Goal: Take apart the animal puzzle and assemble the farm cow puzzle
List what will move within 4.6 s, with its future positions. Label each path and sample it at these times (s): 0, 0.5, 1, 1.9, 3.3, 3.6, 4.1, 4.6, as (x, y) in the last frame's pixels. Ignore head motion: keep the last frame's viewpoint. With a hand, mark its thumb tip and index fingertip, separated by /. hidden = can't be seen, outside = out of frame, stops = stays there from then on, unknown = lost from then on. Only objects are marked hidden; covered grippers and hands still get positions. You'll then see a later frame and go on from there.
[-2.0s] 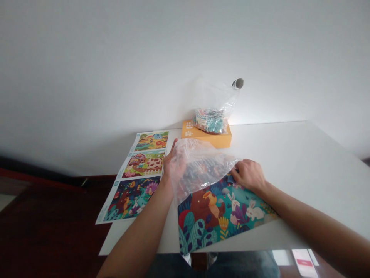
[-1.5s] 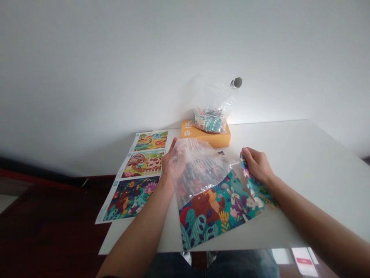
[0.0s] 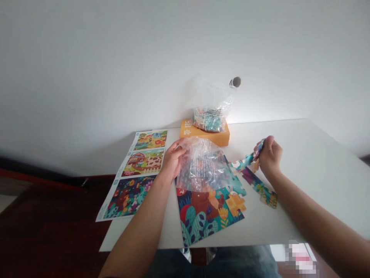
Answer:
clear plastic bag: (201, 164) (195, 158) (196, 157) hidden (184, 154) (169, 149) (164, 144) (179, 147)
jigsaw pieces with white rabbit print: (250, 158) (234, 160) (228, 158) (228, 162) hidden hidden hidden hidden
left hand: (187, 150)/(184, 139) (175, 145)/(174, 138) (171, 141)/(177, 138) unknown
right hand: (271, 137)/(258, 147) (232, 151)/(234, 153) (222, 165)/(222, 155) (222, 165)/(231, 162) unknown

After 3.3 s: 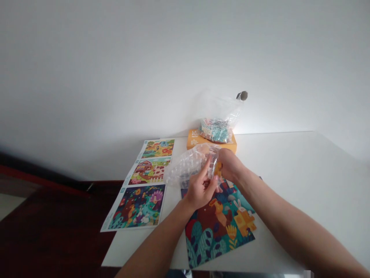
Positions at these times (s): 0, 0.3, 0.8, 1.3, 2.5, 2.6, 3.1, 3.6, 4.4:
clear plastic bag: (193, 165) (178, 160) (173, 153) (186, 157) (184, 157) (184, 156) (183, 157) (183, 156) (172, 153)
navy and orange jigsaw pieces: (209, 174) (209, 174) (209, 174) (209, 174) (216, 178) (217, 179) (215, 168) (197, 181) (190, 179)
left hand: (217, 179)/(209, 156) (195, 162)/(189, 146) (155, 156)/(147, 146) (171, 157)/(169, 145) (169, 157)/(166, 145) (169, 157)/(165, 145) (168, 158)/(162, 145) (167, 158)/(164, 147) (155, 156)/(153, 147)

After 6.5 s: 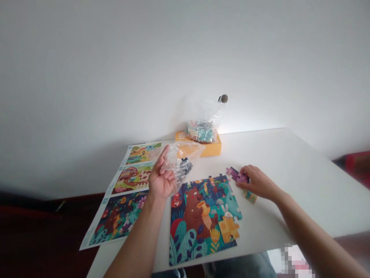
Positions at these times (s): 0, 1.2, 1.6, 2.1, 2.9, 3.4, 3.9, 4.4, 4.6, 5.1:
clear plastic bag: (182, 161) (195, 169) (188, 172) (188, 168) (183, 166) (183, 166) (186, 165) (184, 164) (182, 165) (180, 166)
forest animal jigsaw puzzle: (202, 216) (202, 216) (202, 216) (202, 216) (201, 214) (200, 212) (200, 206) (202, 200) (202, 202) (201, 204)
purple flower jigsaw pieces: (238, 177) (233, 154) (216, 170) hidden hidden hidden hidden hidden hidden hidden
blue and teal jigsaw pieces: (213, 186) (213, 186) (213, 186) (213, 186) (210, 184) (208, 180) (208, 172) (216, 168) (210, 173) (218, 164)
left hand: (164, 158)/(167, 148) (192, 163)/(194, 155) (207, 175)/(208, 164) (196, 166)/(196, 156) (178, 159)/(181, 152) (186, 159)/(188, 153) (174, 157)/(177, 151) (180, 158)/(181, 151) (182, 158)/(184, 152) (188, 160)/(191, 153)
right hand: (239, 183)/(241, 176) (229, 153)/(229, 154) (210, 170)/(210, 172) (213, 180)/(204, 166) (209, 198)/(212, 180) (205, 186)/(209, 180) (209, 178)/(211, 178) (213, 172)/(216, 172) (211, 177)/(212, 176) (217, 163)/(218, 162)

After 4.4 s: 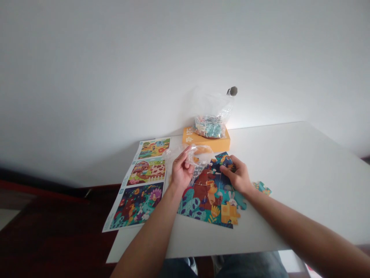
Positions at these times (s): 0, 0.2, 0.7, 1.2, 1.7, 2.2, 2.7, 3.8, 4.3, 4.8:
clear plastic bag: (192, 159) (190, 160) (188, 161) (188, 160) (182, 160) (178, 163) (189, 149) (157, 143) (154, 143) (152, 142)
blue and teal jigsaw pieces: (224, 163) (218, 169) (227, 159) (208, 157) (190, 152) hidden hidden hidden hidden hidden
left hand: (187, 153)/(189, 147) (189, 153)/(191, 148) (196, 155)/(198, 148) (195, 158)/(196, 148) (167, 151)/(169, 143) (154, 154)/(156, 147) unknown
right hand: (221, 167)/(224, 168) (219, 172)/(220, 172) (225, 159)/(226, 158) (206, 156)/(208, 157) (203, 148)/(196, 141) (193, 156)/(190, 147) (206, 126)/(207, 130) (202, 170)/(206, 165) (194, 192)/(196, 180) (199, 185)/(197, 174)

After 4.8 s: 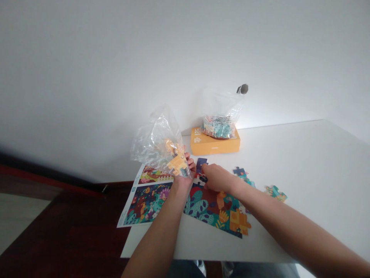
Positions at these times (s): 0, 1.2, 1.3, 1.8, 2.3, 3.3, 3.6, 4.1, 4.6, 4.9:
clear plastic bag: (161, 143) (155, 145) (154, 145) (155, 145) (154, 145) (199, 150) (213, 151) (210, 159) (213, 155) (204, 154)
navy and red jigsaw pieces: (202, 171) (204, 166) (204, 161) (198, 175) (201, 178) (239, 133) (270, 113) (238, 153) (213, 158) hidden
right hand: (207, 186)/(205, 175) (205, 169)/(207, 164) (206, 164)/(209, 164) (205, 178)/(203, 173) (204, 183)/(207, 178) (230, 139)/(238, 133) (251, 125)/(259, 116) (233, 161)/(237, 160) (225, 149)/(222, 143) (214, 155)/(209, 130)

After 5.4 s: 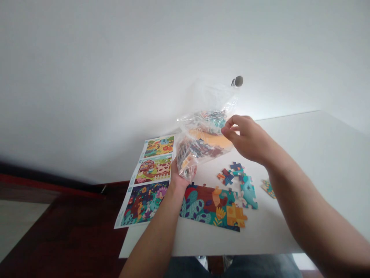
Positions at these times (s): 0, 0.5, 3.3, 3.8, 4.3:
clear plastic bag: (199, 147) (194, 147) hidden hidden (198, 156)
red and teal jigsaw pieces: (193, 198) (193, 198) (233, 123) hidden hidden
left hand: (181, 154)/(184, 156) (198, 158)/(207, 158) unknown
right hand: (221, 130)/(224, 127) (217, 123)/(211, 124) (226, 127)/(229, 119) (220, 193)/(217, 171) (218, 140)/(210, 145)

